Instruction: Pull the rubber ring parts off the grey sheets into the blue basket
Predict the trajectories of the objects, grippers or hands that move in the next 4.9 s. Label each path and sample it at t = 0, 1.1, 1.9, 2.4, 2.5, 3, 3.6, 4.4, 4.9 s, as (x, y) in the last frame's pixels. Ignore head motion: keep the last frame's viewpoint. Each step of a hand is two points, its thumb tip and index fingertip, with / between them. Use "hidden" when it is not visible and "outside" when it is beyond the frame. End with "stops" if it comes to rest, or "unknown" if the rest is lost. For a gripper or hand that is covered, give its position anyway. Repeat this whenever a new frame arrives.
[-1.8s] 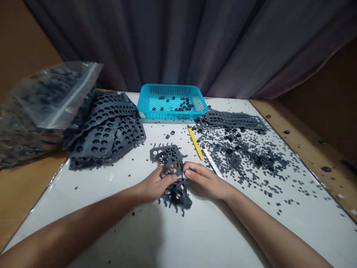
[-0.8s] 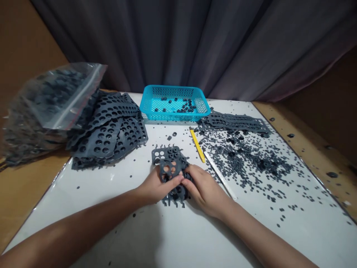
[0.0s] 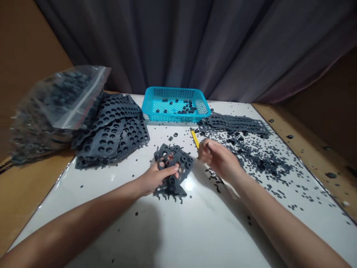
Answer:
grey perforated rubber sheet: (173, 171) (169, 167) (167, 171) (167, 158) (168, 157) (167, 161) (168, 160) (172, 161) (169, 157)
left hand: (180, 165)/(176, 170) (177, 164)/(176, 166) (174, 159)/(173, 167) (167, 147)/(167, 152) (168, 150)/(167, 154) (175, 165)/(173, 168) (175, 162)/(182, 164) (174, 169)/(174, 169) (175, 163)/(179, 158)
right hand: (205, 139)/(209, 151) (177, 167)/(190, 169) (177, 157)/(185, 163) (182, 159)/(190, 163) (177, 165)/(187, 165) (175, 167)/(186, 171) (185, 150)/(187, 157) (191, 106)/(191, 106) (183, 151)/(183, 145)

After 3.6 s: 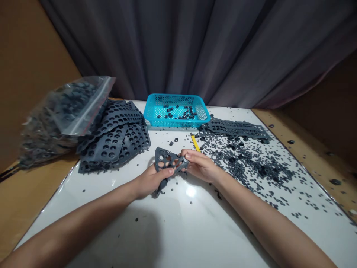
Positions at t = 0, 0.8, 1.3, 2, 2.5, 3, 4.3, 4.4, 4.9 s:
grey perforated rubber sheet: (168, 165) (172, 167) (170, 162) (170, 172) (160, 164) (160, 156) (157, 150) (155, 151) (158, 164)
left hand: (175, 168)/(182, 169) (174, 174)/(175, 174) (175, 168)/(180, 163) (180, 170)/(178, 179) (161, 145)/(160, 154) (162, 148)/(163, 158) (163, 153)/(162, 156) (165, 156)/(166, 159) (169, 156)/(170, 160)
right hand: (185, 156)/(187, 162) (191, 113)/(191, 112) (183, 156)/(183, 151) (176, 173)/(183, 181) (185, 129)/(182, 136) (174, 136)/(179, 136) (180, 120)/(179, 117) (172, 140)/(175, 139) (170, 155)/(179, 164)

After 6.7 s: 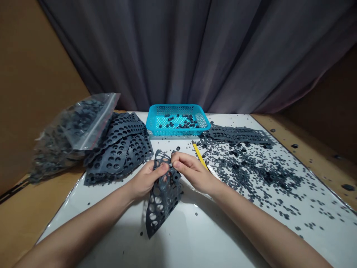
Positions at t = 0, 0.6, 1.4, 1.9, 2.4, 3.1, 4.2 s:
grey perforated rubber sheet: (163, 191) (172, 181) (171, 188) (173, 185) (173, 182) (169, 178) (167, 179)
left hand: (169, 164)/(164, 177) (169, 166)/(167, 168) (173, 166)/(171, 177) (172, 164)/(172, 170) (168, 163)/(170, 174) (171, 170)/(164, 175) (173, 170)/(168, 175)
right hand: (174, 163)/(176, 171) (188, 125)/(188, 127) (173, 171)/(185, 174) (170, 176)/(183, 174) (173, 165)/(179, 176) (178, 177)/(176, 169) (176, 176)/(180, 174)

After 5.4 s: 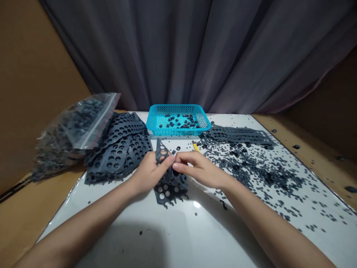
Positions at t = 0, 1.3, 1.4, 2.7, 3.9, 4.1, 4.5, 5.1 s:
grey perforated rubber sheet: (170, 177) (171, 168) (172, 168) (170, 171) (170, 175) (171, 180) (167, 184) (165, 178)
left hand: (175, 157)/(172, 169) (170, 149)/(169, 159) (171, 150)/(170, 159) (178, 159)/(177, 159) (174, 163)/(178, 162) (180, 163)/(179, 167) (171, 154)/(168, 166) (175, 158)/(174, 165)
right hand: (174, 166)/(184, 171) (178, 163)/(188, 161) (179, 162)/(187, 162) (179, 161)/(188, 168) (178, 163)/(189, 165) (178, 163)/(191, 171) (196, 139)/(201, 151) (180, 118)/(179, 117)

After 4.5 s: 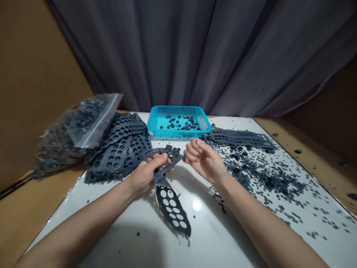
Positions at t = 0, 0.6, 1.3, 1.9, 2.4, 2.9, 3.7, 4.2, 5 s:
grey perforated rubber sheet: (166, 186) (164, 180) (160, 179) (161, 181) (166, 176) (166, 168) (166, 173) stops
left hand: (171, 155)/(168, 168) (175, 160)/(173, 167) (164, 155)/(162, 165) (172, 151)/(160, 170) (159, 138)/(161, 154) (162, 146)/(168, 145) (169, 139)/(167, 156) (166, 144)/(168, 159) (174, 155)/(173, 157)
right hand: (196, 141)/(201, 154) (180, 120)/(179, 119) (167, 169)/(179, 167) (165, 166)/(166, 178) (192, 131)/(195, 146) (173, 158)/(183, 158) (174, 144)/(175, 153) (175, 146)/(179, 155) (166, 163)/(177, 167)

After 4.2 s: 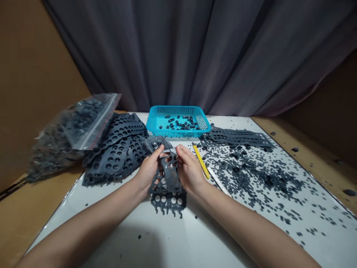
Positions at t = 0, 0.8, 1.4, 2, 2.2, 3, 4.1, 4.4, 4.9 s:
grey perforated rubber sheet: (167, 174) (166, 173) (167, 174) (163, 171) (163, 170) (166, 171) (161, 173) (159, 176) (165, 172)
left hand: (166, 144)/(168, 159) (175, 155)/(174, 157) (169, 148)/(170, 160) (161, 139)/(162, 151) (158, 136)/(162, 148) (162, 144)/(167, 155) (155, 133)/(155, 147) (161, 138)/(156, 158) (174, 149)/(173, 157)
right hand: (175, 146)/(179, 155) (167, 164)/(178, 167) (174, 149)/(180, 161) (189, 107)/(192, 119) (190, 104)/(188, 122) (182, 114)/(183, 111) (184, 128)/(187, 143) (174, 142)/(180, 150) (171, 154)/(183, 161)

